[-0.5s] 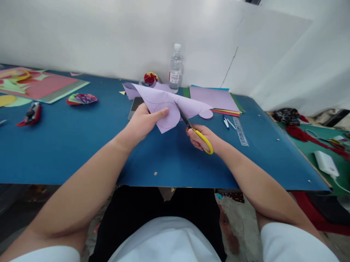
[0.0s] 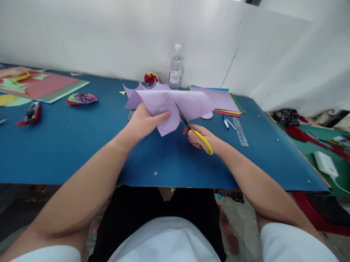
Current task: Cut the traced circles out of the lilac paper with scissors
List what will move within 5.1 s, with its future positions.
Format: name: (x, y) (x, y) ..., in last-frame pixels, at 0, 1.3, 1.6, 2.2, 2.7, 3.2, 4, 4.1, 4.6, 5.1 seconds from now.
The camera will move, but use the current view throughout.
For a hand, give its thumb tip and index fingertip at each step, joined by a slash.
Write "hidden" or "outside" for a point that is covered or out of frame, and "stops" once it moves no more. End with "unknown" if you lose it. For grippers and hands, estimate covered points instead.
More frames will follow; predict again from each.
lilac paper with traced circles: (172, 106) (175, 111) (175, 111) (174, 110) (167, 104) (170, 108) (177, 114) (178, 114) (180, 117) (179, 120)
left hand: (173, 114)/(169, 100) (175, 119)/(172, 105) (174, 120)/(171, 106) (173, 120)/(171, 106) (170, 116)/(162, 94) (172, 123)/(166, 96) (173, 121)/(172, 103) (174, 123)/(173, 107) (172, 127)/(174, 107) (170, 130)/(176, 113)
right hand: (186, 131)/(187, 135) (186, 132)/(188, 138) (185, 133)/(188, 139) (187, 133)/(188, 139) (187, 131)/(184, 139) (190, 133)/(186, 140) (191, 133)/(185, 140) (191, 133)/(185, 140) (194, 135)/(184, 142) (193, 136)/(184, 146)

